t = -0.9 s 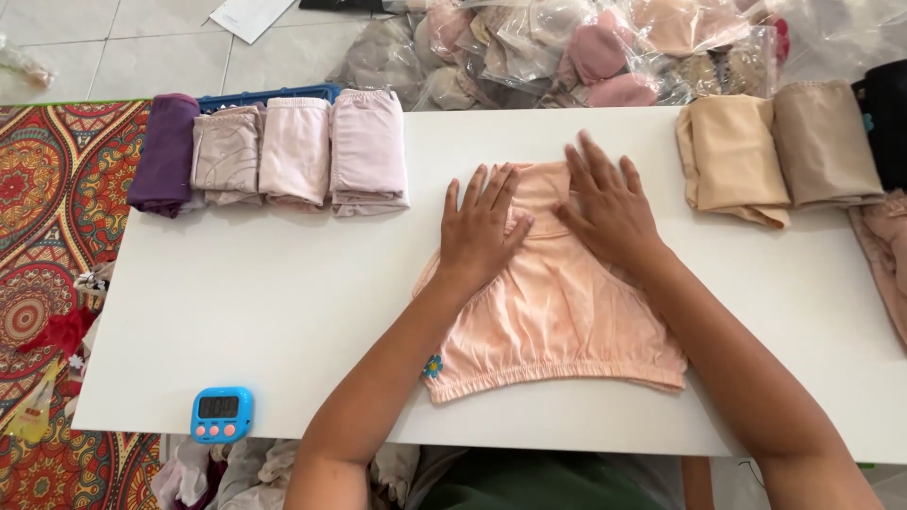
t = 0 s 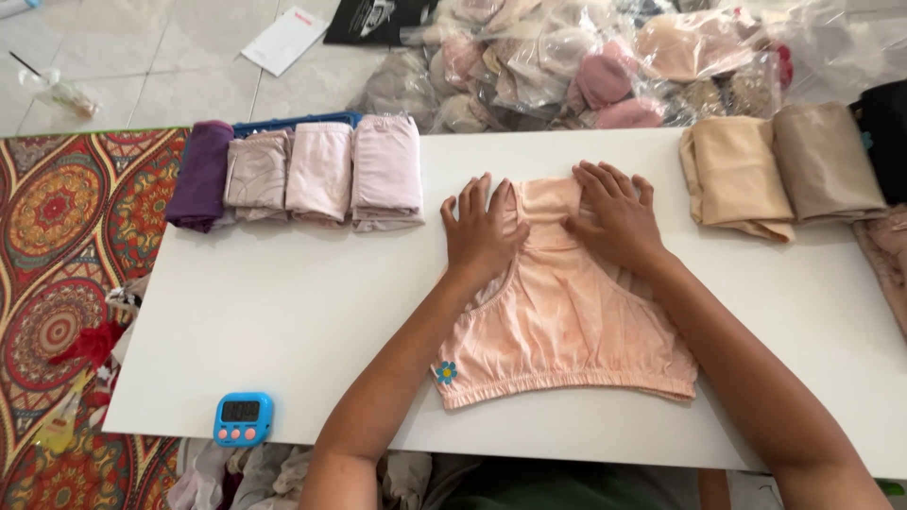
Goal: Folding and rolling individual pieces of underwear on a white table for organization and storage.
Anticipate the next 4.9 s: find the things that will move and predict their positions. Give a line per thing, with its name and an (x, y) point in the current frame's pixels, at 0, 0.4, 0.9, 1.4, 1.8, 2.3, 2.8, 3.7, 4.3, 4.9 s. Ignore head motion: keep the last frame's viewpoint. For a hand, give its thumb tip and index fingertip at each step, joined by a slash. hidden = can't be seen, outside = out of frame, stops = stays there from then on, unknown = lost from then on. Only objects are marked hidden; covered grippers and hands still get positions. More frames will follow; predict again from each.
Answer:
peach underwear with blue flower: (561, 300) (555, 299) (558, 331) (558, 303) (556, 267) (560, 267) (560, 279) (557, 276) (554, 264) (549, 261)
left hand: (526, 226)/(504, 184) (518, 191)/(514, 182) (511, 313)/(527, 290) (557, 291)/(548, 235) (554, 291)/(544, 238) (540, 257)/(532, 252) (552, 276)/(547, 259) (488, 235)/(473, 218) (487, 228)/(482, 203) (550, 298)/(538, 231)
right hand: (563, 216)/(574, 171) (587, 186)/(583, 182) (596, 317)/(592, 304) (554, 293)/(555, 234) (573, 267)/(571, 249) (584, 258)/(585, 252) (572, 275)/(577, 267) (641, 235)/(651, 218) (639, 202)/(633, 185) (557, 286)/(543, 227)

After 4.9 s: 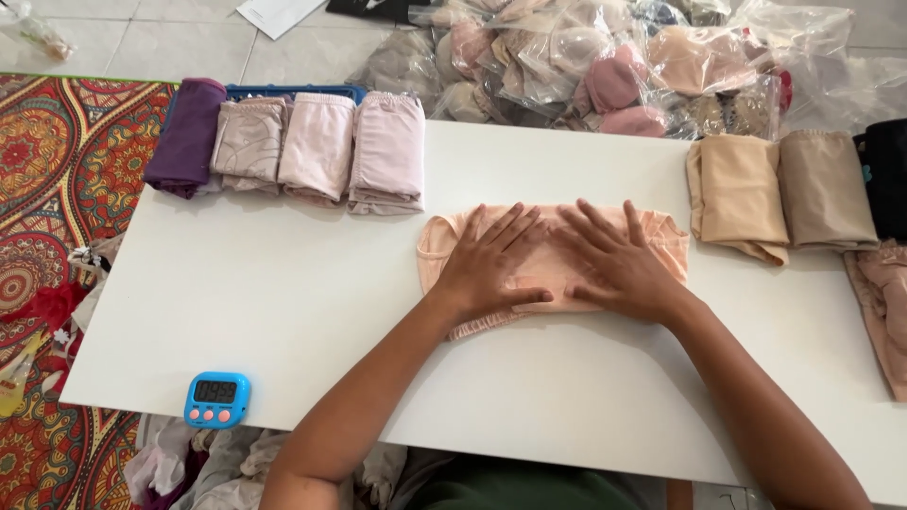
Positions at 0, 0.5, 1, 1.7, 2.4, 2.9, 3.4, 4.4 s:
peach underwear with blue flower: (553, 262) (555, 261) (556, 250) (556, 248) (543, 252) (532, 286) (533, 254) (540, 238)
left hand: (553, 300)/(545, 230) (552, 321)/(557, 249) (550, 265)/(541, 257) (536, 292)/(536, 288) (563, 309)/(568, 271) (533, 309)/(558, 308) (535, 262)/(548, 244) (495, 272)/(502, 257)
right hand: (560, 288)/(550, 227) (577, 260)/(567, 238) (603, 249)/(606, 249) (590, 276)/(595, 272) (604, 258)/(594, 252) (606, 401)/(570, 385) (577, 263)/(573, 257) (587, 265)/(604, 231)

